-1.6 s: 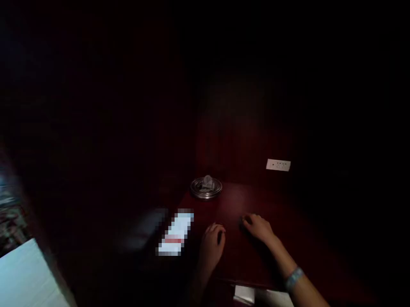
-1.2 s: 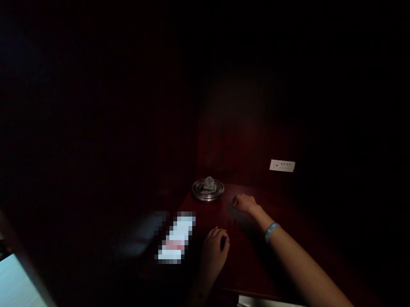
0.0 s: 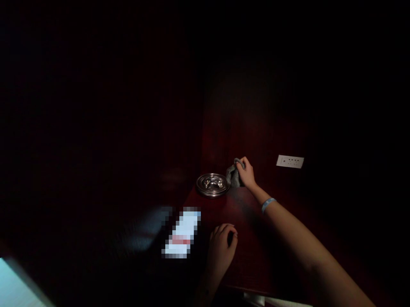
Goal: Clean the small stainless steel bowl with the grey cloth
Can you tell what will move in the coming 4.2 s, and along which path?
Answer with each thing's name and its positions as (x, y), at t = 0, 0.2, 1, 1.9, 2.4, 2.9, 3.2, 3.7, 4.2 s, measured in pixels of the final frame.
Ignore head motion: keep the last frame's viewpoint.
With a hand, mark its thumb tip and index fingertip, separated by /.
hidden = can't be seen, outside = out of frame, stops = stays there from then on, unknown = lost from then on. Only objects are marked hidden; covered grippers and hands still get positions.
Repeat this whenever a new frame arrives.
grey cloth: (233, 177) (245, 204) (259, 234) (264, 240) (265, 187) (262, 252) (259, 251) (258, 245) (257, 246)
left hand: (233, 235)/(236, 234) (239, 223)/(228, 207) (231, 215)/(235, 213) (234, 203)/(239, 207) (235, 171)/(241, 171) (232, 267)/(241, 245) (253, 227)/(249, 211) (244, 220)/(242, 210) (236, 212)/(238, 207)
right hand: (237, 164)/(239, 167) (249, 183)/(250, 188) unknown

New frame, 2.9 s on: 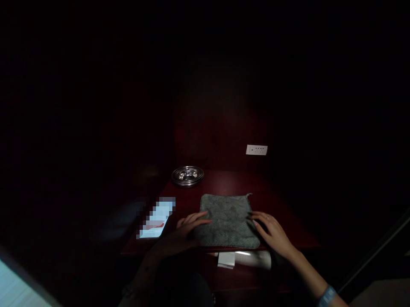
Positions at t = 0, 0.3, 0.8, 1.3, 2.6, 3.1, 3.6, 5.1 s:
grey cloth: (226, 220) (227, 222) (228, 220) (229, 221) (228, 228) (229, 228) (227, 222) (237, 216)
left hand: (204, 238)/(212, 220) (224, 206)/(222, 194) (217, 202)/(216, 195) (210, 197)/(213, 193) (201, 238)/(207, 235) (226, 225)/(227, 210) (226, 222)/(224, 209) (224, 217)/(219, 205)
right hand: (254, 224)/(250, 218) (235, 208)/(236, 195) (242, 203)/(240, 195) (240, 197)/(238, 191) (258, 240)/(256, 237) (232, 227)/(232, 209) (233, 221)/(231, 209) (254, 202)/(255, 203)

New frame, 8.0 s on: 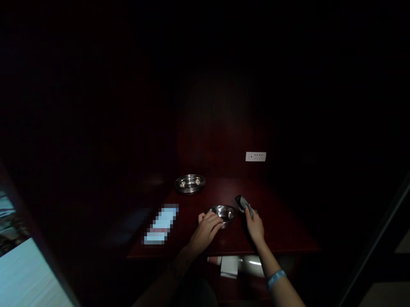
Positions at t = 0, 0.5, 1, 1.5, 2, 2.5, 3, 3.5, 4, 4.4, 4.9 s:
grey cloth: (244, 205) (253, 199) (232, 221) (222, 228) (223, 224) (225, 226) (227, 226) (229, 221) (230, 219) stops
left hand: (221, 225)/(224, 227) (215, 233)/(221, 225) (226, 235)/(215, 223) (211, 216)/(210, 216) (215, 215)/(214, 214) (213, 215)/(215, 215) (216, 219)/(215, 215) (219, 219)/(215, 213) unknown
right hand: (247, 210)/(245, 208) (256, 209)/(256, 199) (226, 225)/(224, 225) (221, 237)/(213, 227) (220, 232)/(215, 221) (218, 235)/(216, 223) (218, 235)/(217, 224) (222, 229)/(220, 225) stops

